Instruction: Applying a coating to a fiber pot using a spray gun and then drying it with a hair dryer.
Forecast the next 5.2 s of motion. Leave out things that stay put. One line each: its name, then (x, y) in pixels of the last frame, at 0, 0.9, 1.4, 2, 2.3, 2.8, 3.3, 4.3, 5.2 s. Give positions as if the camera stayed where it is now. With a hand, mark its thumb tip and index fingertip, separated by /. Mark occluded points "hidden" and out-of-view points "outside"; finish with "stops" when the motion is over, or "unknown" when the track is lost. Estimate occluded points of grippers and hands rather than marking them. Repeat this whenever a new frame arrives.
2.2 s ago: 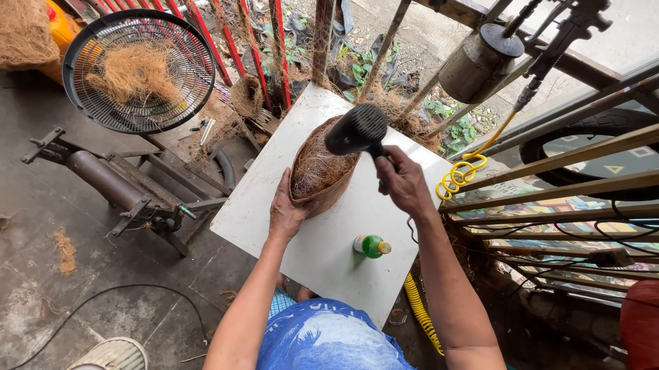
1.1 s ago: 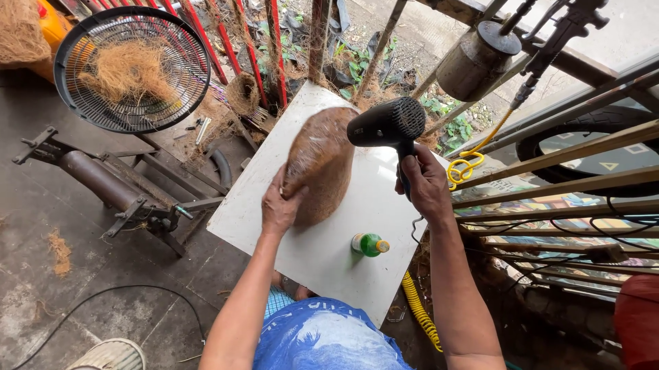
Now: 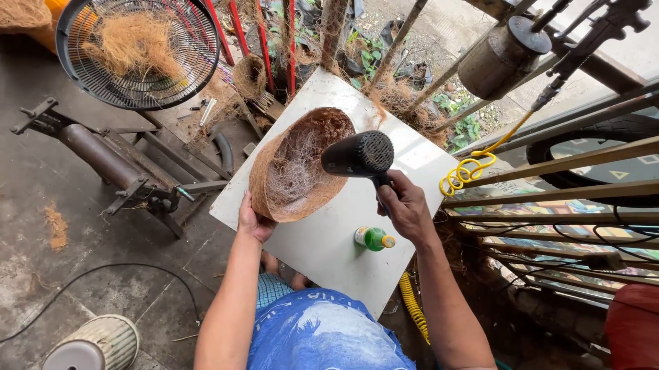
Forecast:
oval coconut fiber pot: (301, 164) (301, 168) (286, 160) (278, 156) stops
black hair dryer: (361, 156) (298, 168) (289, 157) (329, 157) (331, 152) (349, 141) (368, 142) (368, 175) (337, 149)
small tuft of coconut fiber: hidden hidden hidden hidden hidden hidden hidden (485, 69) (416, 196)
left hand: (247, 189)/(271, 190) (243, 195)/(254, 208) (250, 194)/(237, 179) (237, 196)/(234, 186) (247, 194)/(218, 183) (287, 167)/(284, 148) (304, 152)/(305, 145) (454, 64)/(451, 67) (248, 152)/(234, 126)
right hand: (381, 185)/(373, 180) (311, 192)/(309, 185) (301, 183)/(298, 174) (349, 187)/(342, 182) (350, 181)/(343, 175) (365, 173)/(358, 167) (382, 176)/(374, 171) (369, 200)/(364, 198) (352, 179)/(346, 180)

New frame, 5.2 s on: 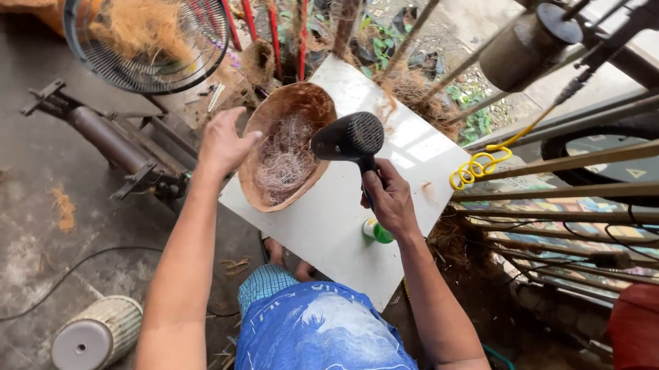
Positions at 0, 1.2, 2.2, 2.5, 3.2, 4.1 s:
oval coconut fiber pot: (286, 147) (272, 157) (269, 156) stops
black hair dryer: (351, 139) (297, 165) (288, 171) (291, 162) stops
left hand: (259, 139)/(244, 112) (238, 155)/(240, 139) (230, 150)/(240, 138) stops
right hand: (366, 170)/(359, 171) (310, 195)/(308, 190) (295, 202)/(297, 195) (299, 194)/(300, 187) (298, 194)/(299, 188) (294, 195)/(296, 188)

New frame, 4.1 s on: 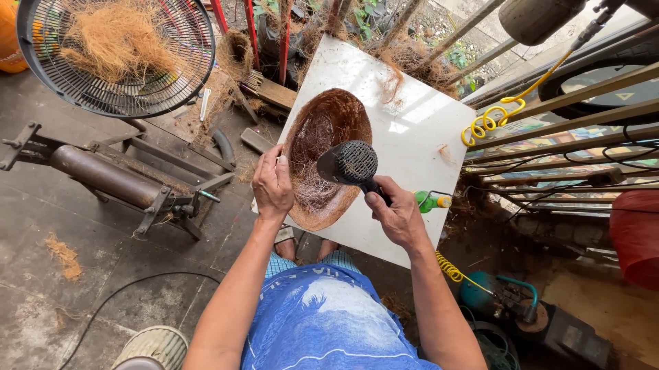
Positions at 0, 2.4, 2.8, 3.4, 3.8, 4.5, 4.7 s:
black hair dryer: (351, 164) (352, 150) (348, 150) (351, 147) (347, 150) (355, 146) (353, 155)
right hand: (367, 192)/(363, 185) (372, 172)/(364, 164) (370, 170)/(364, 164) (371, 168)/(366, 163) (371, 172)/(363, 166) (378, 170)/(370, 167) (375, 177)/(367, 173)

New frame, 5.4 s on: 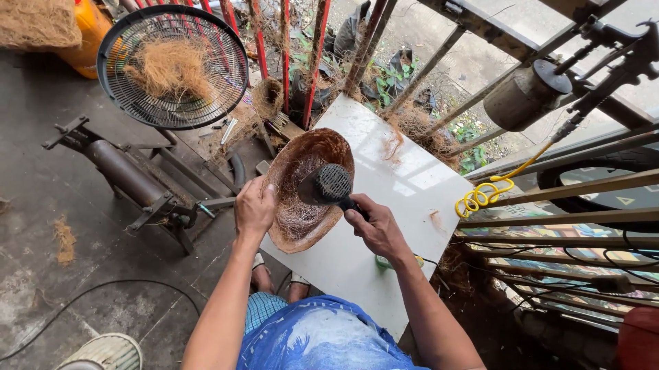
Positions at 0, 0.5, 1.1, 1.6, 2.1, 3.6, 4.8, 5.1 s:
black hair dryer: (328, 186) (324, 192) (323, 197) (347, 170) (350, 168) (348, 175) (328, 203) (345, 183)
right hand: (345, 209)/(340, 204) (341, 216)/(336, 211) (338, 220)/(334, 215) (359, 196)/(356, 193) (363, 194)/(360, 191) (362, 200)/(359, 196) (348, 224)/(341, 218) (361, 209)/(356, 203)

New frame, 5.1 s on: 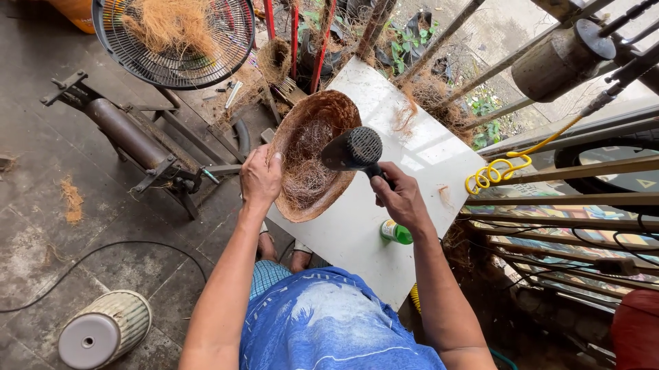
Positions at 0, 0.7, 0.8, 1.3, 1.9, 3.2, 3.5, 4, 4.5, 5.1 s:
black hair dryer: (355, 151) (346, 158) (347, 158) (340, 162) (342, 162) (341, 170) (359, 146) (349, 158) (365, 141) (369, 138)
right hand: (371, 179)/(365, 172) (363, 184)/(358, 178) (365, 184)/(359, 178) (358, 187)/(352, 182) (360, 186)/(355, 181) (363, 189)/(357, 186) (375, 174)/(368, 170) (368, 183)/(362, 178) (381, 171)/(375, 166) (383, 170)/(379, 164)

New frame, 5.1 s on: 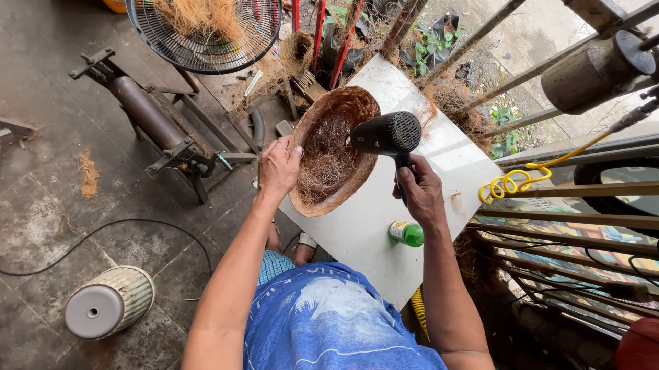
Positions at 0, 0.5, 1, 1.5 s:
oval coconut fiber pot: (334, 151) (333, 150) (343, 146) (349, 140)
black hair dryer: (389, 135) (391, 132) (415, 122) (450, 108)
left hand: (297, 148)/(293, 138) (298, 148)/(293, 139) (308, 149)/(297, 137) (321, 149)/(305, 128)
right hand: (401, 167)/(396, 161) (401, 166)/(397, 159) (410, 154)/(418, 146) (447, 138)/(450, 131)

